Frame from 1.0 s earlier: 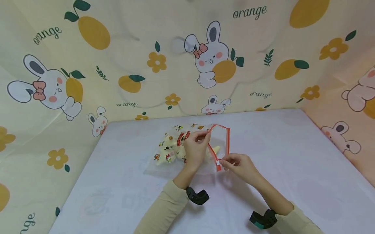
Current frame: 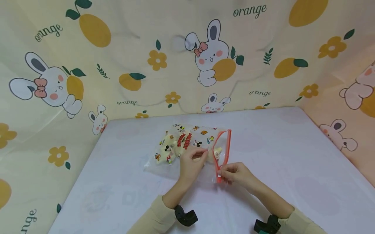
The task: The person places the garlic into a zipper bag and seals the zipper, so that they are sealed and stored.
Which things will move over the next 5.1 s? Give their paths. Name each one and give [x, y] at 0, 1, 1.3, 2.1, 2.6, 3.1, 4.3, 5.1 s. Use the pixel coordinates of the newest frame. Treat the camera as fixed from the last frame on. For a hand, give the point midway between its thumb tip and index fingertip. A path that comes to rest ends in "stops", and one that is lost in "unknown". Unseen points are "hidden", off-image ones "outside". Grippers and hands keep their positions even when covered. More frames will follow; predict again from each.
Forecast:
left hand: [212, 152] [223, 192] [226, 189] [226, 184] [226, 185] stops
right hand: [221, 174] [222, 182] [223, 182] [223, 182] [223, 183] [223, 182] [224, 174] [226, 166]

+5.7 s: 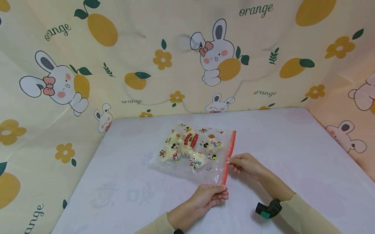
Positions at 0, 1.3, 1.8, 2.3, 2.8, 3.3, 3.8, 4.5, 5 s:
left hand: [231, 188] [232, 188] [233, 188] [233, 189] [233, 189] [234, 188] [235, 189] [237, 191] [239, 191]
right hand: [231, 163] [234, 150] [233, 147] [234, 145] [234, 142] [235, 139] [235, 137] [238, 133] [240, 130]

